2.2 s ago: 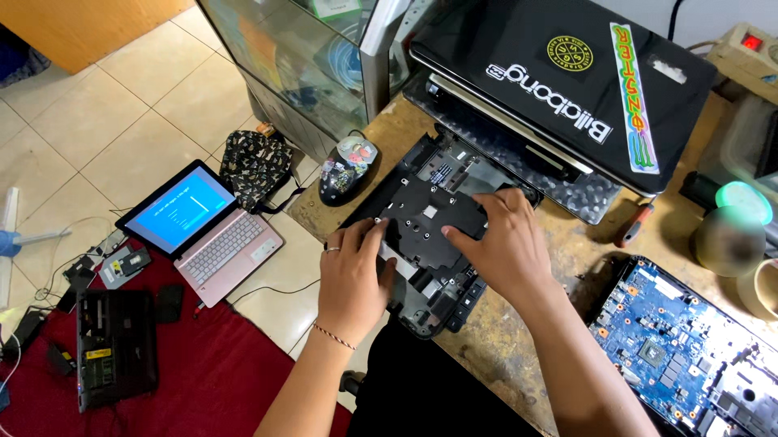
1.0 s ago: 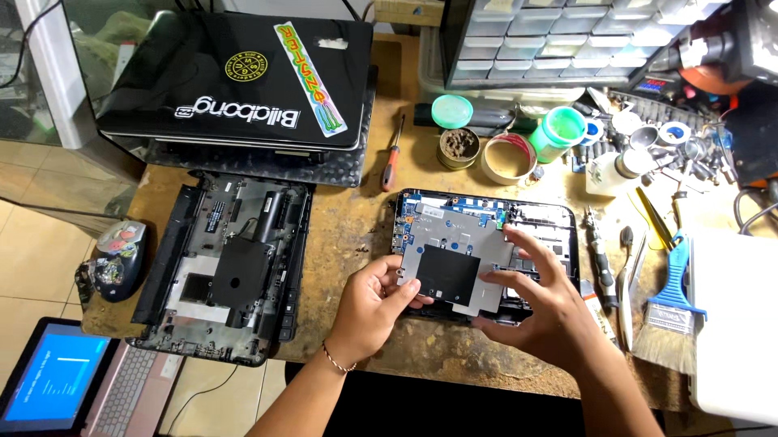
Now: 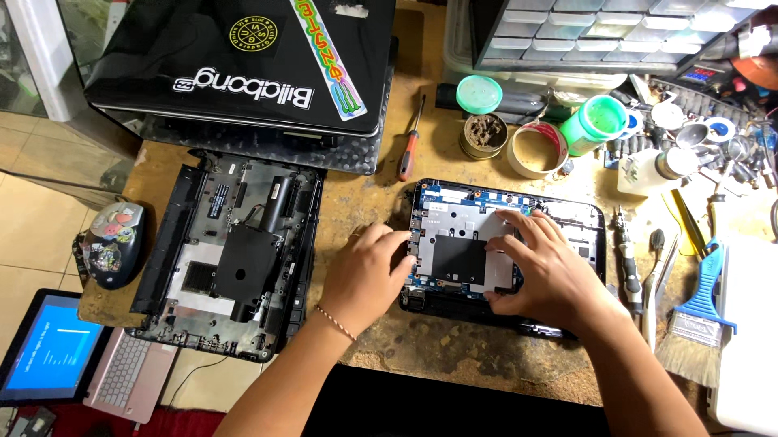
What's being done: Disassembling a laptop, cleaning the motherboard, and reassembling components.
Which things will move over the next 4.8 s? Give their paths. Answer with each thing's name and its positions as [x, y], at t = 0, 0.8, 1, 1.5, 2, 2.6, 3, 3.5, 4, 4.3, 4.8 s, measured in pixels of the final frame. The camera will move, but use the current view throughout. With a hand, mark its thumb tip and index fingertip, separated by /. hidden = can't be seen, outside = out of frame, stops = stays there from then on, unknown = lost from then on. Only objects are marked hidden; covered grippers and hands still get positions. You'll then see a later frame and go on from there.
left hand: [409, 255]/[409, 238] [422, 259]/[426, 228] stops

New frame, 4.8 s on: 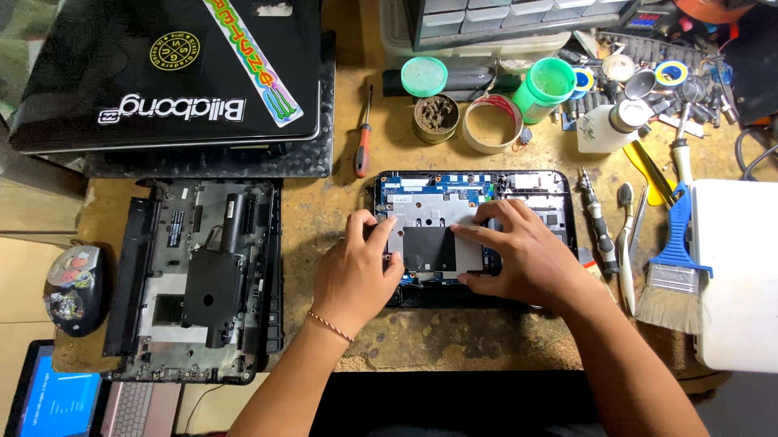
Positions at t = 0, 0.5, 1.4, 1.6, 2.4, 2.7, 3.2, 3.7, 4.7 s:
black and silver precision screwdriver: [597, 223] [597, 223] [597, 223] [597, 223] [592, 207] [592, 204] [564, 221] [482, 217] [528, 255]
left hand: [393, 256]/[389, 224] [393, 256]/[391, 224] [393, 256]/[390, 224] [394, 256]/[391, 224] [372, 249]/[371, 226] [296, 230]/[302, 225] [335, 208]/[344, 230] [351, 211]/[355, 227] [412, 258]/[402, 256]
right hand: [463, 279]/[458, 234] [465, 279]/[458, 233] [462, 280]/[456, 234] [462, 280]/[456, 234] [576, 210]/[590, 196] [583, 208]/[599, 208] [571, 222]/[574, 212] [498, 229]/[491, 221] [547, 267]/[564, 254]

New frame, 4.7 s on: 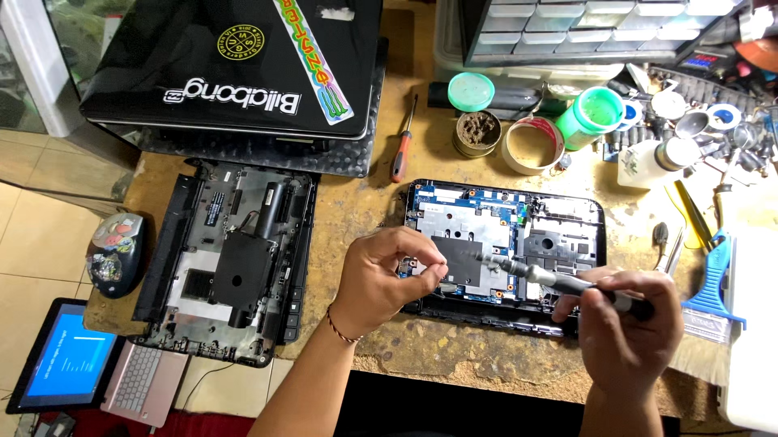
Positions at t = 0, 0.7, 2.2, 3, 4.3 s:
black and silver precision screwdriver: [563, 283] [535, 310] [560, 259] [524, 269] [488, 270]
tiny screw: [446, 263] [438, 291] hidden hidden hidden
left hand: [444, 270]/[436, 267] [430, 296]/[431, 292] [453, 289]/[457, 267] [451, 298]/[463, 275] [451, 292]/[459, 278]
right hand: [581, 298]/[599, 286] [543, 312]/[579, 311] [565, 264]/[589, 250] [520, 281]/[542, 271] [480, 278]/[512, 266]

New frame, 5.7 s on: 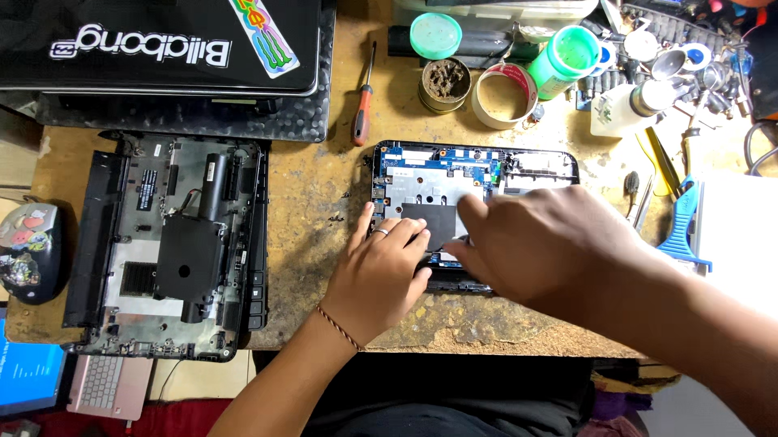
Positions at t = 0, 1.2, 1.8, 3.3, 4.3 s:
black and silver precision screwdriver: hidden [475, 241] [469, 247] [527, 239] [504, 268]
left hand: [425, 274]/[427, 236] [423, 278]/[427, 235] [422, 282]/[427, 233] [344, 202]/[340, 208] [402, 259]/[387, 254]
right hand: [458, 253]/[485, 221] [462, 252]/[494, 226] [463, 259]/[482, 237] [542, 248]/[555, 245] [520, 278]/[540, 273]

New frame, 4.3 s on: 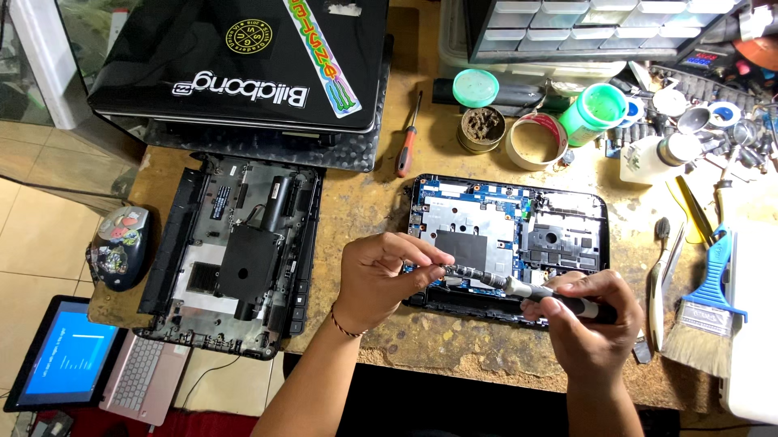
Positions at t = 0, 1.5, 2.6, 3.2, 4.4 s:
black and silver precision screwdriver: [532, 293] [531, 218] [500, 203] [455, 216] [459, 218]
tiny screw: [444, 268] [453, 220] hidden hidden hidden
left hand: [439, 274]/[427, 267] [430, 255]/[440, 239] [437, 260]/[449, 234] stops
right hand: [547, 302]/[566, 300] [528, 229]/[540, 213] [491, 211]/[499, 198] [460, 211]/[493, 198] [469, 222]/[479, 201]

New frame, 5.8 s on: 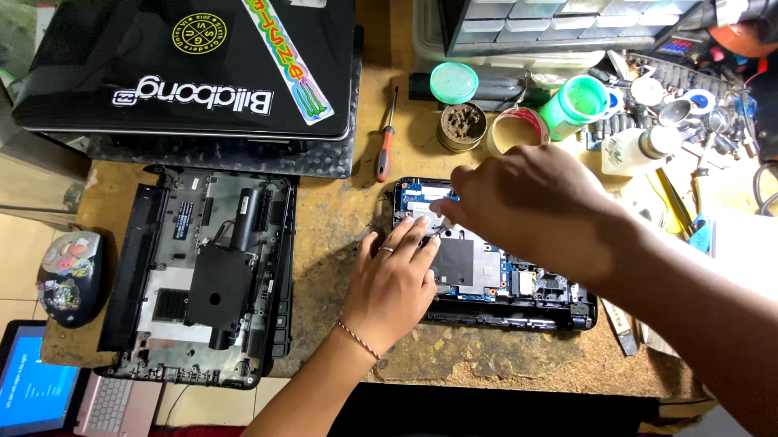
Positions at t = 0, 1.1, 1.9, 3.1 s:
black and silver precision screwdriver: [447, 222] [458, 218] [454, 220] [536, 240]
left hand: [428, 271]/[436, 241] [428, 271]/[437, 241] [429, 273]/[437, 242] [369, 225]/[372, 228]
right hand: [444, 211]/[481, 208] [474, 214]/[490, 206] [468, 219]/[477, 215] [554, 253]/[562, 248]

